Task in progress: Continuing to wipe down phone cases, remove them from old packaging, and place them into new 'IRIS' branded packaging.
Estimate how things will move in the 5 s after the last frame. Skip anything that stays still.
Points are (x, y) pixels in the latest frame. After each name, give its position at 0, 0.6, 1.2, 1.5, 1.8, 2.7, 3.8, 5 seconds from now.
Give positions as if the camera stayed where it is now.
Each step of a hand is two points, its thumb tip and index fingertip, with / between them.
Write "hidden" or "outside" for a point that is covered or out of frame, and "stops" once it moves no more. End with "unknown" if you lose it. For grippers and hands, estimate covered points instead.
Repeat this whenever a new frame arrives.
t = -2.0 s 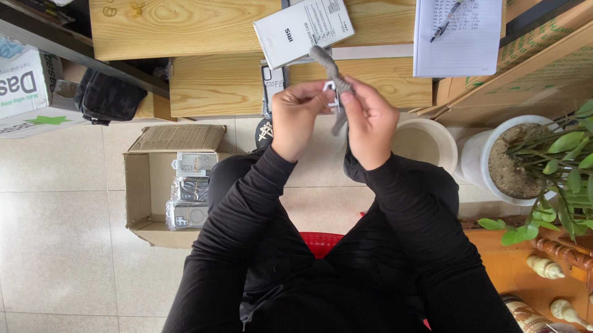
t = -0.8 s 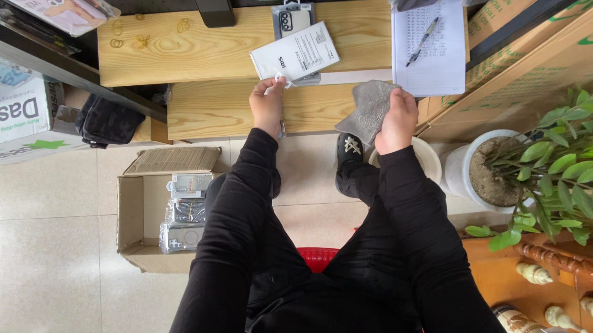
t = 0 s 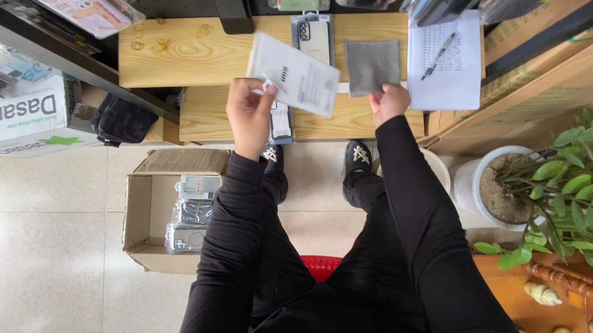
white plastic hang tab: (267, 85) (325, 120) (326, 137) (320, 139) (357, 129) (354, 143) (341, 129) (343, 113)
IRIS phone case box: (295, 76) (328, 140) (346, 144) (344, 142) (350, 149) (343, 156) (335, 154) (338, 135)
left hand: (272, 91)/(267, 95) (333, 128)/(328, 126) (335, 143)/(328, 140) (328, 140)/(328, 140) (337, 132)/(343, 142) (339, 142)/(341, 149) (337, 133)/(330, 119) (338, 127)/(331, 120)
right hand: (385, 84)/(395, 85) (363, 111)/(360, 109) (371, 118)/(370, 116) (372, 122)/(372, 118) (373, 121)/(371, 121) (369, 139)/(368, 135) (354, 137)/(354, 132) (353, 129)/(357, 120)

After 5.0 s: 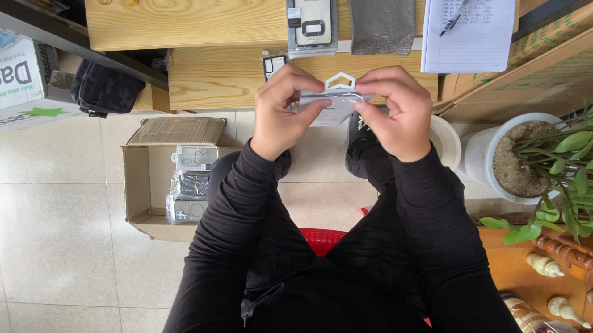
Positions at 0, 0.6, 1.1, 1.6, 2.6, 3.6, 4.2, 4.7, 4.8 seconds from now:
gray cleaning cloth: (383, 23) (383, 23) (383, 23) (383, 23) (383, 23) (383, 23) (326, 87) (290, 140) (283, 150)
white plastic hang tab: (340, 81) (350, 62) (351, 67) (348, 68) (346, 86) (302, 43) (290, 35) (281, 29) (256, 20)
IRIS phone case box: (335, 107) (335, 131) (330, 131) (328, 135) (325, 149) (304, 114) (318, 129) (291, 96) (275, 91)
left hand: (334, 100)/(326, 91) (310, 90)/(355, 91) (319, 105)/(353, 72) (316, 101)/(347, 72) (341, 94)/(366, 106) (260, 78)/(331, 67) (299, 78)/(337, 75) (243, 59)/(306, 50) (221, 54)/(289, 39)
right hand: (353, 101)/(358, 91) (361, 91)/(367, 78) (364, 101)/(355, 97) (361, 96)/(353, 96) (347, 104)/(363, 116) (394, 31)/(396, 44) (301, 131)/(318, 70) (288, 189)/(261, 140) (282, 195)/(254, 157)

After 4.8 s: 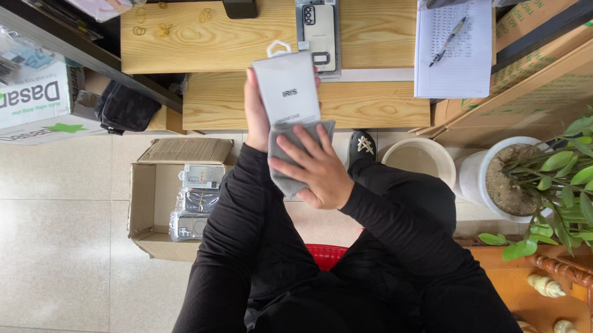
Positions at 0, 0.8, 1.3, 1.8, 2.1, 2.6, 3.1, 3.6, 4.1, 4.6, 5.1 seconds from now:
gray cleaning cloth: (298, 155) (369, 108) (338, 116) (337, 128) (343, 129) (372, 106) (385, 100) (365, 97) (377, 83) (445, 136) (440, 174)
white plastic hang tab: (279, 48) (287, 69) (291, 81) hidden hidden hidden hidden hidden hidden hidden hidden
IRIS phone case box: (291, 106) (349, 118) (313, 100) (278, 95) (320, 83) (327, 44) (319, 38) (322, 45) stops
black-rimmed clear phone case in plastic bag: (290, 100) (290, 100) (290, 100) (290, 100) (290, 100) (290, 100) (290, 100) (290, 100) (290, 100) (274, 97) (284, 126)
left hand: (248, 74)/(305, 65) (367, 161)/(346, 81) (312, 131)/(297, 60) (244, 67)/(279, 74) (295, 73)/(287, 69) (300, 32)/(304, 11) (327, 84)/(322, 38) (337, 66)/(324, 83) (348, 74)/(336, 82) (297, 125)/(265, 107) (307, 156)/(267, 139)
right hand: (295, 199)/(270, 164) (379, 116)/(363, 75) (333, 116)/(336, 89) (357, 114)/(347, 117) (359, 113)/(350, 110) (399, 102)/(384, 95) (417, 94)/(402, 86) (399, 87)/(380, 80) (395, 85)/(382, 64) (488, 137)/(482, 118) (483, 157)/(466, 142)

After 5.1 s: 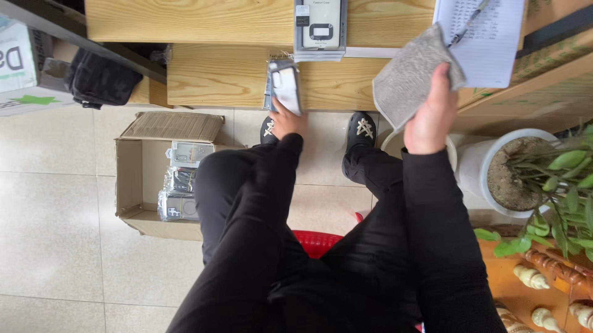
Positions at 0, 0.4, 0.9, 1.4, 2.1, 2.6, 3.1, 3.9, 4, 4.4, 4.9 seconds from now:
gray cleaning cloth: (412, 79) (384, 119) (370, 138) (319, 160) (346, 144) (304, 157) (291, 186) (298, 159) (293, 168) (309, 161) (306, 175)
black-rimmed clear phone case in plastic bag: (286, 88) (353, 115) (333, 159) (316, 136) (319, 167) (296, 138) (246, 138) (292, 202) (296, 211) (298, 200) (291, 226)
left hand: (307, 117)/(271, 99) (365, 164)/(321, 118) (330, 184)/(326, 138) (288, 170)/(299, 130) (312, 189)/(301, 137) (293, 185)/(295, 140) (247, 151)/(230, 116) (308, 198)/(297, 153) (300, 190)/(301, 166) (310, 190)/(310, 159) (306, 192)/(314, 184)
right hand: (443, 53)/(435, 59) (369, 111)/(370, 114) (346, 167)/(349, 134) (295, 203)/(287, 172) (347, 187)/(334, 138) (287, 202)/(279, 170) (298, 220)/(280, 197) (295, 198)/(281, 155) (293, 215)/(273, 173) (328, 212)/(299, 160) (283, 225)/(263, 188)

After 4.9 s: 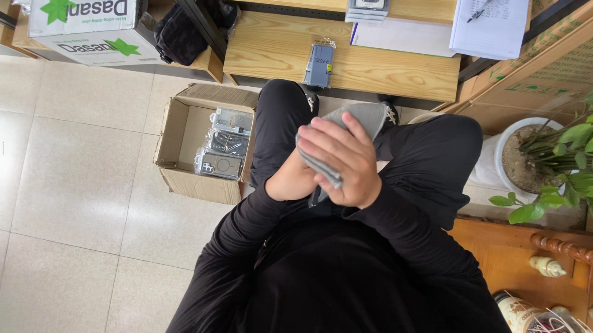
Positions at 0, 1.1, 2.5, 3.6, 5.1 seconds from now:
gray cleaning cloth: (345, 137) (332, 131) (375, 141) (350, 152) (373, 115)
black-rimmed clear phone case in plastic bag: (320, 190) hidden (320, 114) (292, 106) (347, 160)
left hand: (335, 162)/(344, 154) (300, 107)/(329, 98) (335, 130)/(327, 112) (307, 116)/(300, 103) (348, 159)/(352, 125)
right hand: (315, 185)/(298, 146) (310, 171)/(307, 136) (382, 126)/(378, 123) (377, 143)/(362, 138) (355, 141)/(351, 101)

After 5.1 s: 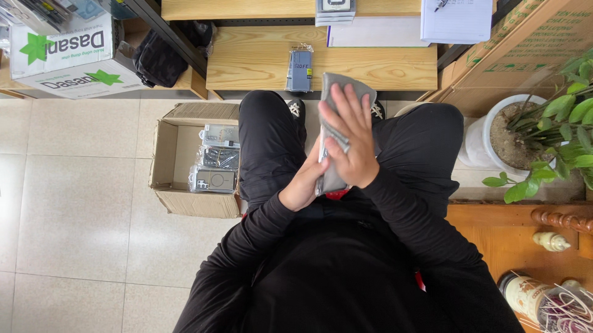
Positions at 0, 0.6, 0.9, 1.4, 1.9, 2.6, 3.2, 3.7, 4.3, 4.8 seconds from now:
gray cleaning cloth: (345, 116) (327, 166) (337, 138) (354, 125) (326, 129) (322, 125) (329, 133) (350, 143) (352, 136) (328, 116)
black-rimmed clear phone case in plastic bag: (330, 162) (289, 107) (317, 126) (314, 126) (331, 103) (317, 165) (320, 163) (317, 152) (312, 143) (317, 166)
left hand: (330, 161)/(330, 126) (275, 123)/(267, 88) (306, 142)/(300, 106) (303, 137)/(290, 104) (298, 148)/(315, 120) (321, 150)/(329, 147) (325, 157)/(337, 137) (316, 145)/(313, 115) (312, 145)/(310, 119) (324, 168)/(321, 118)
right hand: (331, 143)/(321, 104) (327, 194)/(317, 156) (338, 157)/(332, 123) (360, 152)/(350, 114) (312, 169)/(306, 125) (318, 170)/(301, 132) (331, 140)/(321, 113) (368, 127)/(357, 127) (384, 135)/(377, 128) (323, 148)/(315, 114)

